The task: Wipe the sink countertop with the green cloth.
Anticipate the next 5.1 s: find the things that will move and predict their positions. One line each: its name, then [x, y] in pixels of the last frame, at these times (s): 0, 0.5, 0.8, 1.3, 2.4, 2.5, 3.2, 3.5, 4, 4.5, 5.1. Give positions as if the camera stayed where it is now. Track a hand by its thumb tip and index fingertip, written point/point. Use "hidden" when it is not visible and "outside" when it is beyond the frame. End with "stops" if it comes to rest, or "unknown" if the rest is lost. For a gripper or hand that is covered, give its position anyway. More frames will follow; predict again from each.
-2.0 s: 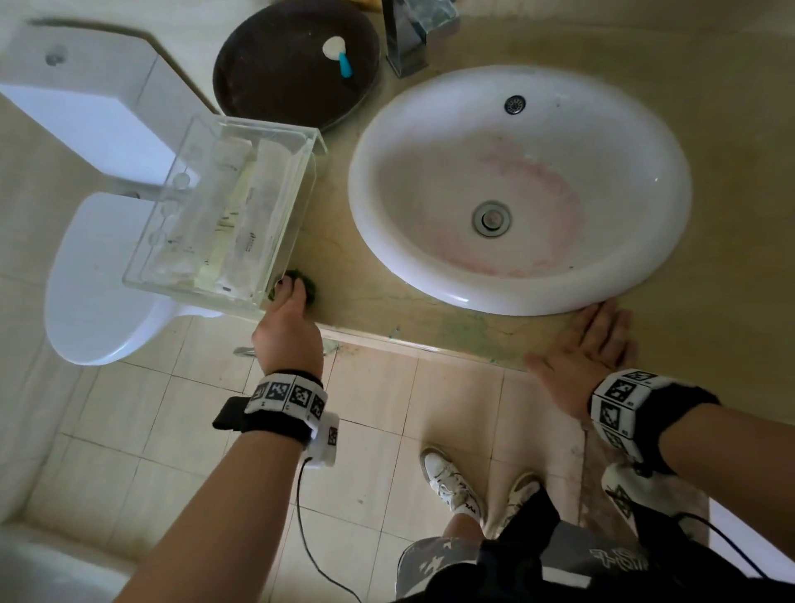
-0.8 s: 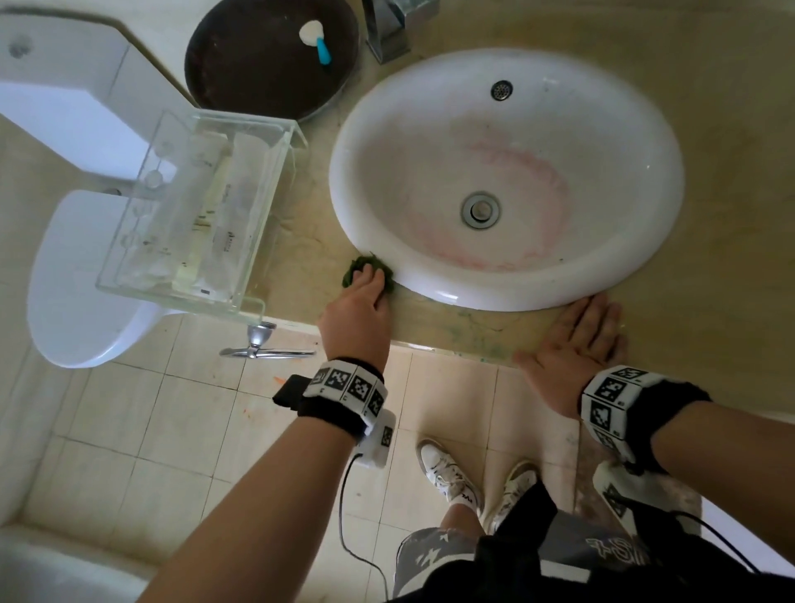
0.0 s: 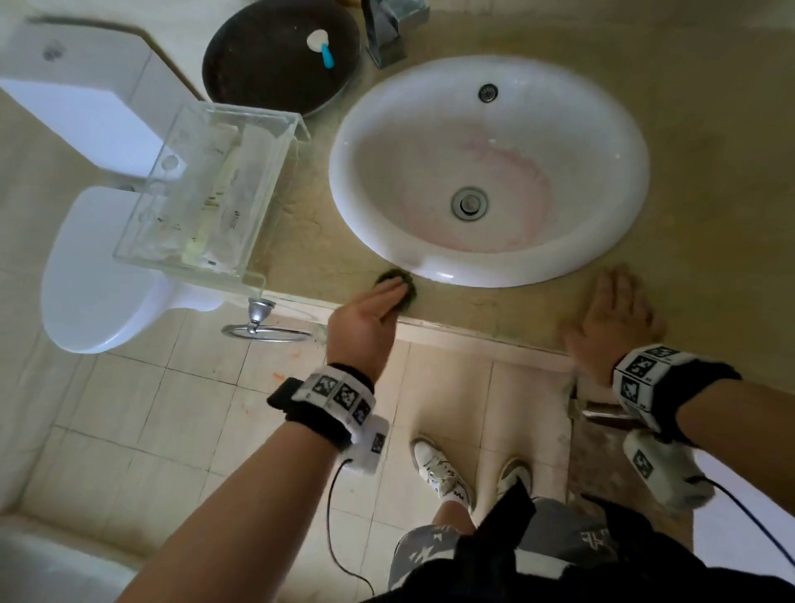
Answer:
green cloth: [396, 287] [381, 265] [480, 298] [404, 299] [375, 279] [393, 281] [302, 265] [358, 288] [516, 334] [357, 274] [547, 327]
left hand: [400, 308]/[406, 287] [390, 285]/[392, 266] [489, 329]/[500, 314] [401, 303]/[407, 267] [386, 293]/[391, 273] [407, 293]/[407, 273] [305, 273]/[298, 261] [365, 304]/[362, 288] [524, 364]/[540, 351] [365, 291]/[364, 278] [564, 364]/[580, 356]
right hand: [563, 324]/[604, 271] [567, 326]/[611, 269] [566, 326]/[611, 268] [569, 325]/[610, 268] [561, 322]/[607, 266] [561, 321]/[608, 265] [563, 321]/[606, 265] [562, 323]/[604, 265] [561, 322]/[605, 264] [565, 324]/[605, 264] [611, 312]/[614, 264]

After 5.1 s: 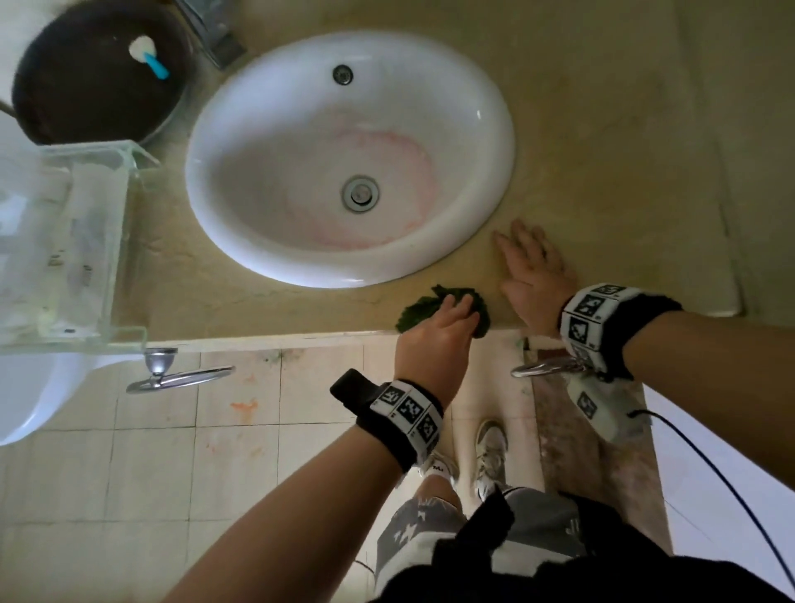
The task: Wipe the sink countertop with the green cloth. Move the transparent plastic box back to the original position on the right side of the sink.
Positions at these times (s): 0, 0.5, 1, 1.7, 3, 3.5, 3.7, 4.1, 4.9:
green cloth: [443, 310] [459, 281] [563, 291] [514, 296] [191, 281] stops
transparent plastic box: [60, 246] [60, 246] [60, 246] [60, 246] [129, 248] [145, 252] [151, 232] [247, 171] [554, 97]
left hand: [469, 342]/[481, 331] [458, 287]/[465, 279] [565, 305]/[580, 294] [457, 325]/[469, 278] [3, 261]/outside [12, 266]/[14, 261] [7, 249]/[9, 244] [112, 171]/[107, 185] [548, 47]/[523, 69]
right hand: [499, 280]/[496, 230] [576, 294]/[589, 237] [574, 307]/[579, 239] [544, 301]/[539, 286] [103, 245]/[152, 232] [108, 249]/[145, 252] [116, 227]/[152, 218] [211, 153]/[252, 173] [669, 26]/[669, 44]

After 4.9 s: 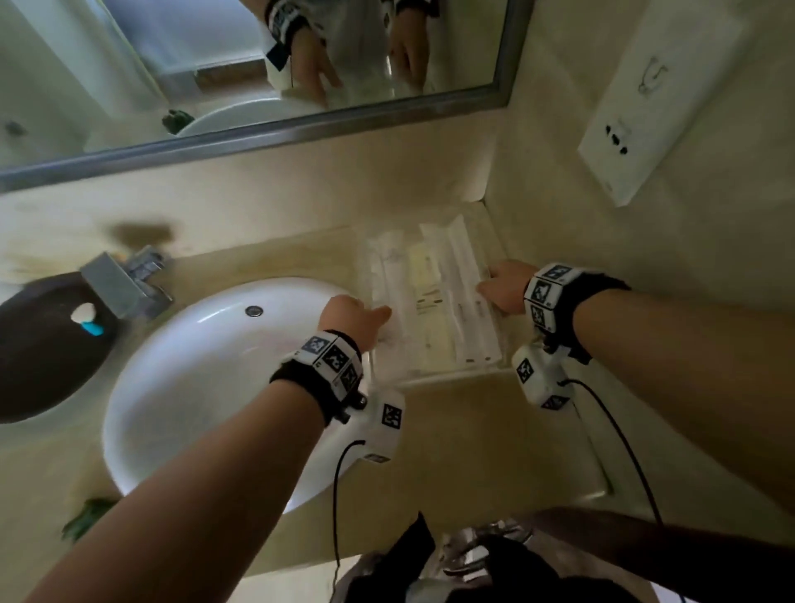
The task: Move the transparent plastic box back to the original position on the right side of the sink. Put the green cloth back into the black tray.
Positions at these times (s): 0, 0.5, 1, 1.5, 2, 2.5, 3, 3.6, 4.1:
green cloth: [88, 517] [88, 517] [88, 517] [88, 517] [88, 517] [88, 517] [88, 517] [17, 512] outside
transparent plastic box: [431, 298] [449, 283] [449, 269] [451, 256] [457, 209] [457, 209] [457, 209] hidden hidden
left hand: [389, 308]/[372, 326] [410, 271]/[400, 290] [428, 257]/[410, 274] [433, 243]/[411, 275] [334, 246]/[306, 251] [126, 318]/[111, 314] outside [15, 544]/[19, 517] outside
right hand: [473, 282]/[485, 282] [494, 257]/[505, 262] [483, 244]/[493, 240] [475, 269]/[483, 250] unknown

